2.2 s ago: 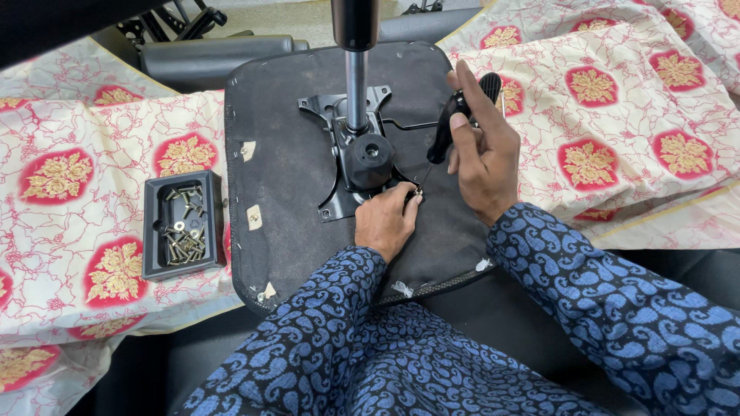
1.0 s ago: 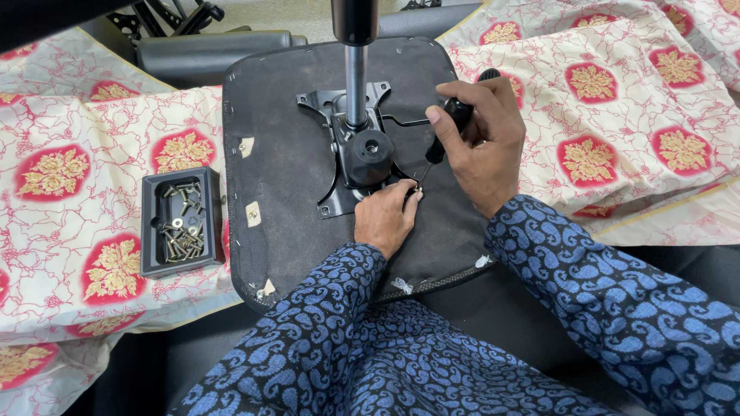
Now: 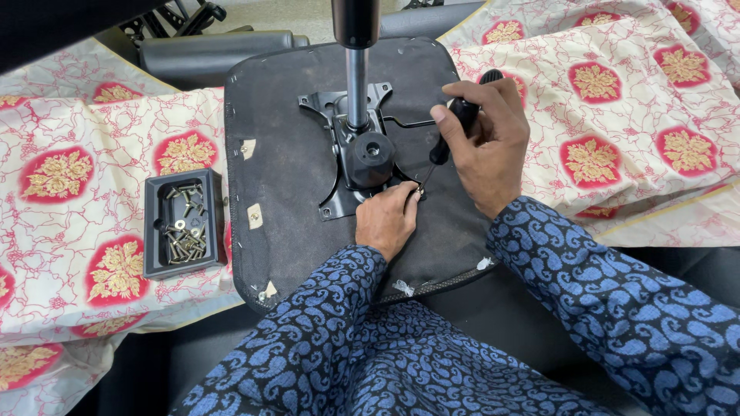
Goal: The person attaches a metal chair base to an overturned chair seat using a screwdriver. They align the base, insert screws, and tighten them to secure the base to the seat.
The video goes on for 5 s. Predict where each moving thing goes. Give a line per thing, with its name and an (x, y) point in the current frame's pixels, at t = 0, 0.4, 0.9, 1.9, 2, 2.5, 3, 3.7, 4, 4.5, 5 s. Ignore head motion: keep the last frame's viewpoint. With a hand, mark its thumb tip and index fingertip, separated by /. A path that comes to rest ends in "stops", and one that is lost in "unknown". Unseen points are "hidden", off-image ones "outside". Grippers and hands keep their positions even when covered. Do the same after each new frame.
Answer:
left hand: (417, 194)/(415, 185) (419, 195)/(415, 185) (419, 196)/(416, 187) (419, 200)/(414, 185) (419, 202)/(414, 185) (414, 215)/(411, 190) stops
right hand: (437, 108)/(448, 86) (451, 102)/(450, 72) (446, 107)/(442, 78) (454, 109)/(450, 72) (449, 109)/(448, 77) (466, 109)/(457, 72) (458, 108)/(453, 77) (450, 115)/(445, 75) (448, 111)/(447, 78) (455, 115)/(453, 77) (454, 110)/(451, 72)

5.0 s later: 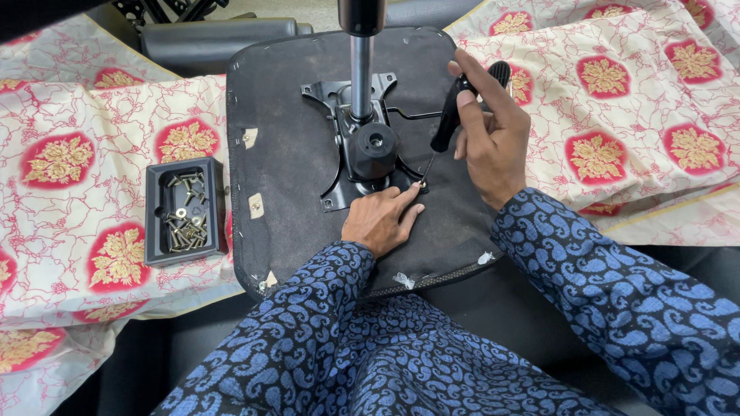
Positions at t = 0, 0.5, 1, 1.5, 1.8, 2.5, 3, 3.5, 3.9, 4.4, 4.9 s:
right hand: (462, 100)/(460, 60) (462, 95)/(457, 59) (454, 96)/(457, 75) (458, 102)/(462, 70) (460, 98)/(458, 75) (459, 96)/(455, 64) (445, 101)/(453, 80) (447, 98)/(450, 67) (471, 105)/(458, 63) (457, 95)/(456, 75) (453, 96)/(455, 71)

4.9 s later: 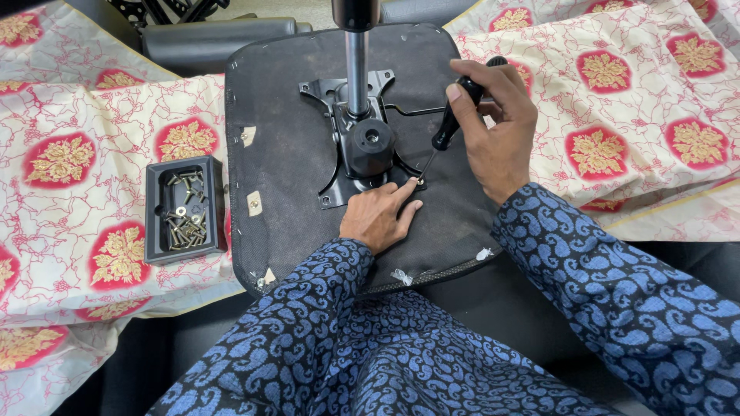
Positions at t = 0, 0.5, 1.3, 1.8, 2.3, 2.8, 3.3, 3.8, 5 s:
right hand: (451, 91)/(453, 66) (467, 90)/(460, 50) (466, 86)/(461, 47) (458, 89)/(450, 62) (446, 94)/(455, 70) (453, 90)/(454, 49) (462, 94)/(461, 57) (438, 99)/(449, 75) (461, 83)/(452, 46)

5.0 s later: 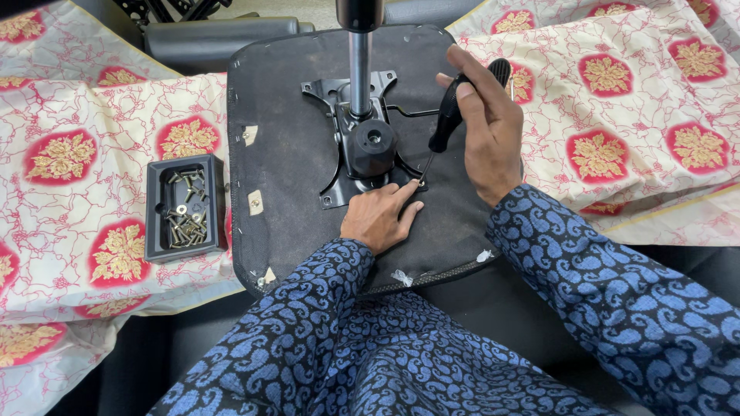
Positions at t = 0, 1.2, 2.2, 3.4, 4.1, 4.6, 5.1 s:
large black-handled screwdriver: (442, 134) (445, 137) (444, 133) (447, 137) (587, 118) (544, 136) (535, 136)
right hand: (463, 84)/(455, 48) (465, 87)/(453, 61) (456, 93)/(455, 53) (443, 98)/(454, 72) (625, 139)/(606, 134) (547, 160)/(562, 173) (556, 159)/(556, 157)

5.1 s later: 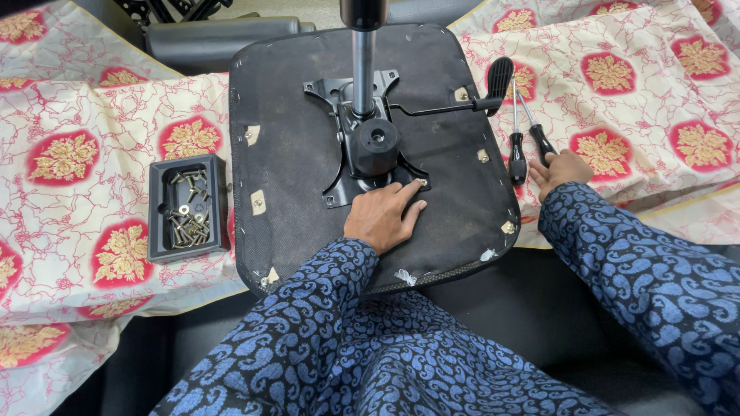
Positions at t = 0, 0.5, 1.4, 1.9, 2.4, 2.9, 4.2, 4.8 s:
large black-handled screwdriver: (538, 134) (525, 137) (525, 137) (525, 137) (525, 137) (525, 137) (543, 139) (498, 133)
left hand: (423, 204)/(419, 182) (424, 205)/(420, 181) (353, 205)/(332, 173) (352, 206)/(334, 173) (352, 206)/(333, 174) (342, 208)/(323, 185) (341, 213)/(319, 183) (349, 216)/(318, 182)
right hand: (558, 157)/(558, 155) (535, 131)/(544, 120) (355, 176)/(380, 129) (353, 172)/(380, 138) (356, 175)/(377, 136) (354, 176)/(377, 136) (552, 154)/(553, 165) (586, 88)/(560, 112)

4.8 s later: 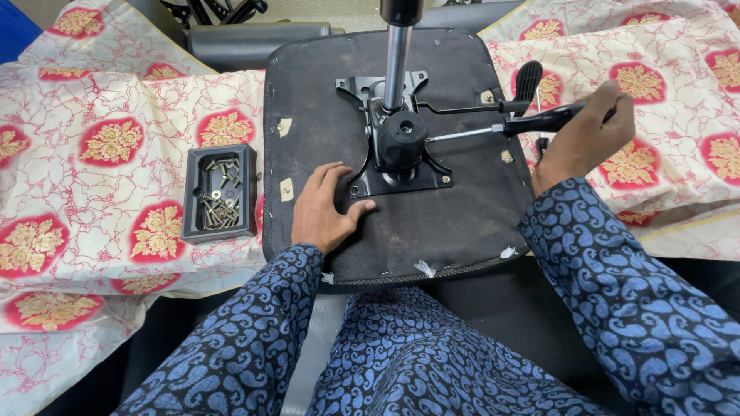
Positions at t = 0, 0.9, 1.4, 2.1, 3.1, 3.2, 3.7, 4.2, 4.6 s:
large black-handled screwdriver: (523, 125) (355, 135) (347, 133) (342, 130) (358, 139) (359, 135) (359, 143) (345, 142) (358, 134)
left hand: (372, 204)/(345, 170) (360, 197)/(343, 187) (361, 199)/(343, 178) (361, 198)/(345, 179) (352, 198)/(347, 179) stops
right hand: (612, 85)/(585, 109) (338, 142)/(341, 88) (335, 141)/(342, 94) (328, 140)/(333, 95) (360, 107)/(369, 77) (363, 103)/(376, 73) (358, 118)/(366, 87) (339, 146)/(341, 117) (350, 116)/(365, 89)

